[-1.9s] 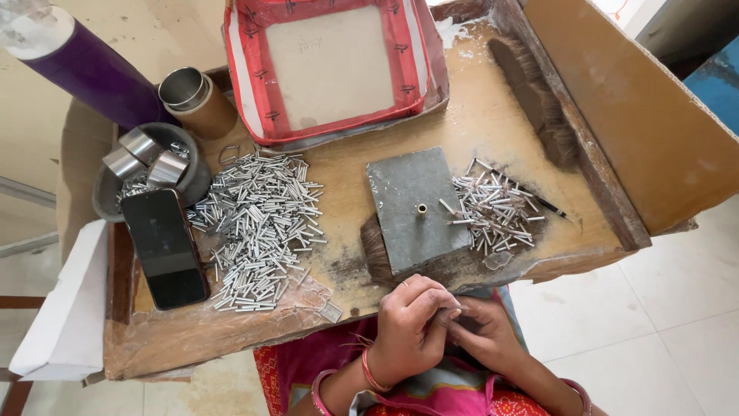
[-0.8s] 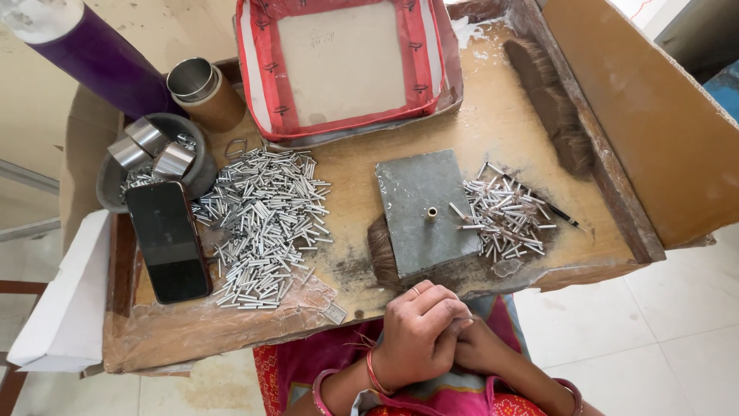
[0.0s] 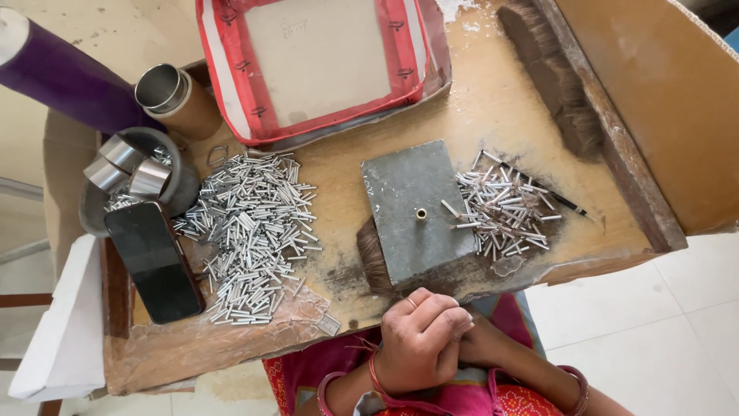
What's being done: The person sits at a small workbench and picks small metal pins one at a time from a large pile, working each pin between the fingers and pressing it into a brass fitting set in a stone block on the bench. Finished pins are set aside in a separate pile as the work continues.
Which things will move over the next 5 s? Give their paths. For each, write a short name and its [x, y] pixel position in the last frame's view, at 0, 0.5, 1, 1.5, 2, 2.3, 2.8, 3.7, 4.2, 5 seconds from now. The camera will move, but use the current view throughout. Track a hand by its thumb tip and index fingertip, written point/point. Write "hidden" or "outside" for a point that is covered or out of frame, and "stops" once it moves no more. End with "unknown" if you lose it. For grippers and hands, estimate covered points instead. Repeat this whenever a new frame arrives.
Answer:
small tuft of brown bristles: hidden hidden hidden hidden [489, 308] [477, 300] [468, 297] [456, 323] hidden hidden
left hand: [461, 325]/[465, 318] [465, 326]/[469, 320] [466, 316]/[461, 316] [474, 331]/[465, 328] [324, 281]/[331, 262] [319, 270]/[323, 257] [389, 308]/[389, 308] [427, 362]/[432, 358] [433, 385]/[441, 390] [461, 353]/[446, 344]
right hand: [439, 341]/[435, 330] [438, 345]/[433, 334] [471, 341]/[471, 307] [473, 336]/[484, 325] [497, 303]/[499, 299] [487, 296]/[485, 291] [478, 291]/[477, 288] [472, 326]/[463, 325] [481, 366]/[472, 355] [487, 355]/[487, 356]

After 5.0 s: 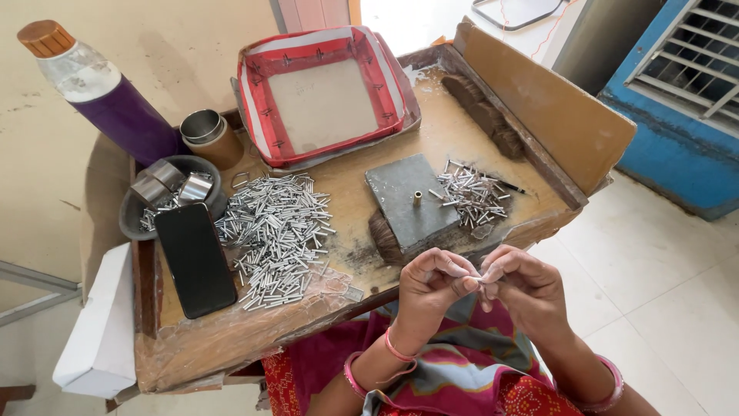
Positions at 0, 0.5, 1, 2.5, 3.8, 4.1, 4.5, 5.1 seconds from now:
small silver metal pin: [477, 278] [477, 281] [470, 278] [465, 277] [458, 274] [479, 280] [433, 265] [354, 240]
left hand: [473, 282]/[460, 277] [471, 282]/[459, 280] [469, 275]/[456, 274] [472, 267]/[459, 265] [486, 260]/[471, 256] [484, 262]/[480, 258] [454, 249]/[454, 245] [485, 272]/[480, 258]
right hand: [491, 285]/[492, 281] [492, 284]/[489, 281] [486, 285]/[483, 276] [474, 286]/[470, 276] [479, 278]/[480, 266] [497, 272]/[496, 265] [493, 266]/[492, 260] [491, 272]/[491, 266]

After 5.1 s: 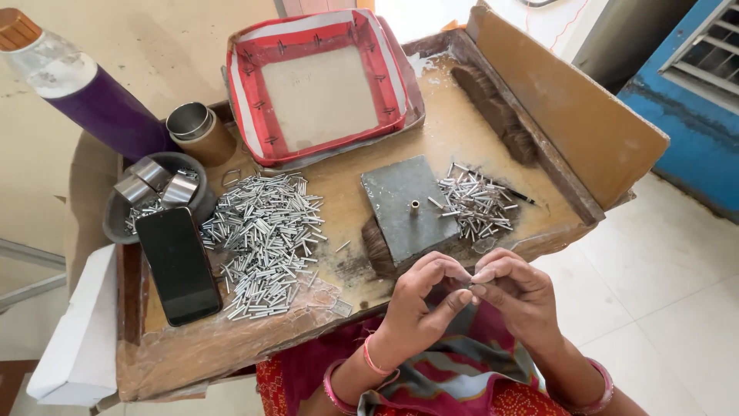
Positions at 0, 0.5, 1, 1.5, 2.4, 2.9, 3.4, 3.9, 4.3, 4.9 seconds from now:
left hand: [468, 294]/[464, 279] [466, 290]/[466, 291] [467, 285]/[468, 287] [470, 278]/[470, 281] [474, 274]/[471, 275] [468, 275]/[468, 277] [468, 275]/[466, 278] [470, 275]/[469, 277] [469, 278]/[469, 279] [367, 266]/[364, 260]
right hand: [478, 289]/[479, 282] [475, 298]/[476, 284] [480, 291]/[479, 282] [478, 284]/[478, 278] [476, 284]/[480, 274] [474, 282]/[478, 271] [475, 283]/[477, 270] [477, 283]/[477, 272] [476, 284]/[478, 270] [470, 271]/[470, 263]

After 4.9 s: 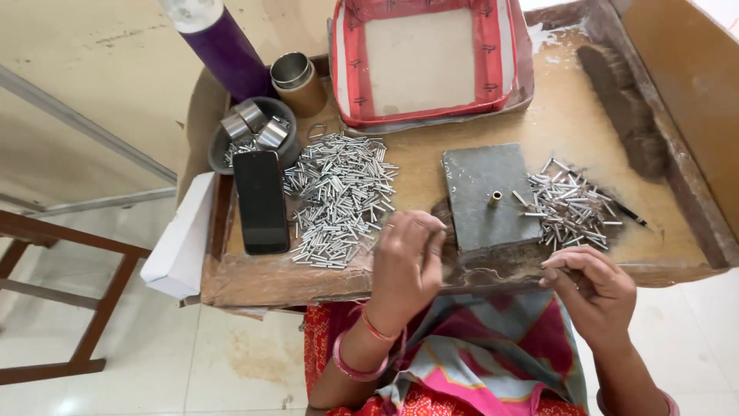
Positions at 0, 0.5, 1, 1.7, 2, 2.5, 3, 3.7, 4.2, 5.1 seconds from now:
small silver metal pin: hidden hidden [512, 268] hidden hidden hidden hidden hidden hidden [499, 291]
small tuft of brown bristles: [545, 272] [542, 267] [528, 275] [509, 287] [501, 292] [509, 287] hidden hidden hidden hidden
left hand: [438, 235]/[437, 228] [415, 229]/[422, 221] [510, 282]/[513, 276] [474, 300]/[478, 281] [472, 305]/[479, 290] [485, 289]/[489, 288] [485, 289]/[489, 284] [482, 296]/[492, 288] [485, 300]/[494, 288] [490, 293]/[500, 278]
right hand: [549, 272]/[552, 262] [547, 264]/[551, 259] [533, 276]/[523, 276] [501, 295]/[494, 277] [504, 299]/[497, 283] [513, 298]/[506, 282] [513, 294]/[508, 287] [516, 298]/[513, 287] [513, 300]/[510, 291] [506, 306]/[505, 297]

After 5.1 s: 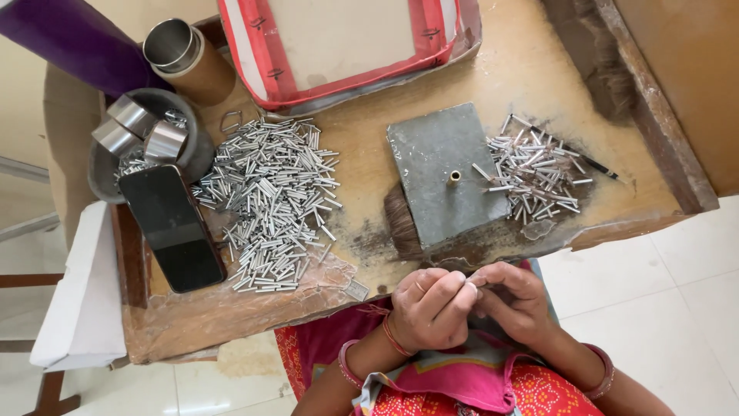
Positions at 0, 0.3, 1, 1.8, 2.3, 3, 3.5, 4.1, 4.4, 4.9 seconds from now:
left hand: [464, 301]/[472, 285] [466, 294]/[471, 283] [472, 301]/[482, 282] [460, 319]/[473, 307] [441, 299]/[439, 295] [379, 269]/[376, 243] [402, 268]/[395, 247] [401, 268]/[395, 252] stops
right hand: [479, 294]/[477, 286] [476, 294]/[474, 286] [497, 282]/[489, 273] [491, 305]/[482, 297] [484, 281]/[480, 274] [416, 259]/[404, 243] [416, 258]/[411, 244] [413, 256]/[408, 243] [411, 256]/[407, 246] [413, 257]/[408, 250]

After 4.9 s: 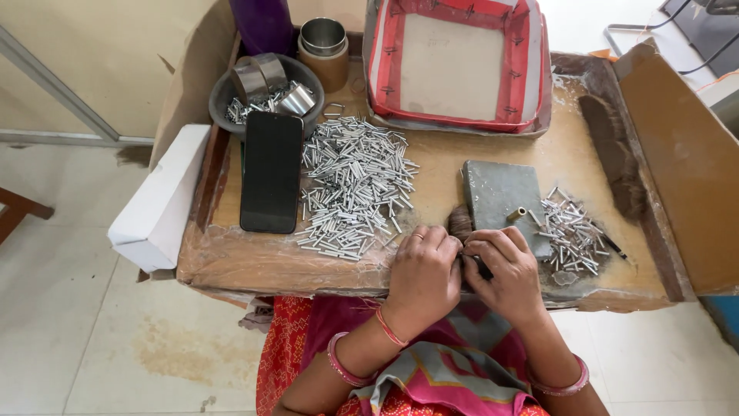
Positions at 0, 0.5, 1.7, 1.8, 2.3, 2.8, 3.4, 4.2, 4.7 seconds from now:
left hand: [458, 261]/[458, 247] [456, 261]/[458, 245] [458, 264]/[458, 251] [458, 262]/[459, 251] [460, 263]/[459, 252] [461, 262]/[460, 250] [460, 258]/[461, 246] [462, 264]/[463, 248] [497, 302]/[512, 281]
right hand: [468, 258]/[470, 248] [468, 259]/[469, 247] [469, 261]/[471, 248] [469, 260]/[471, 247] [468, 261]/[469, 247] [469, 261]/[472, 247] [470, 263]/[470, 248] [499, 267]/[503, 262] [503, 299]/[497, 300]

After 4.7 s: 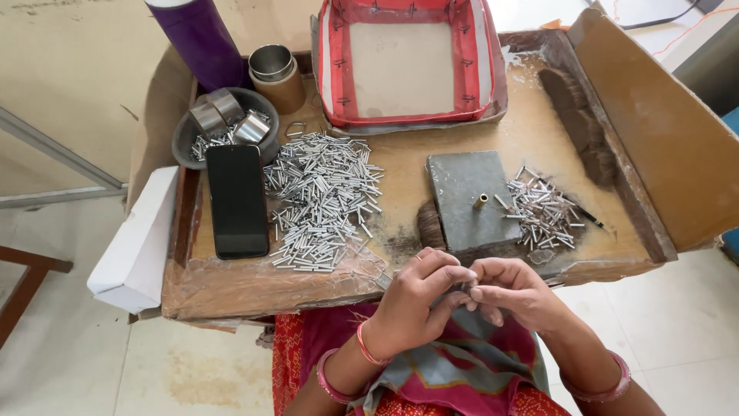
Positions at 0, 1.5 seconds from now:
left hand: [461, 295]/[469, 272] [452, 283]/[446, 279]
right hand: [477, 289]/[473, 290] [468, 285]/[465, 274]

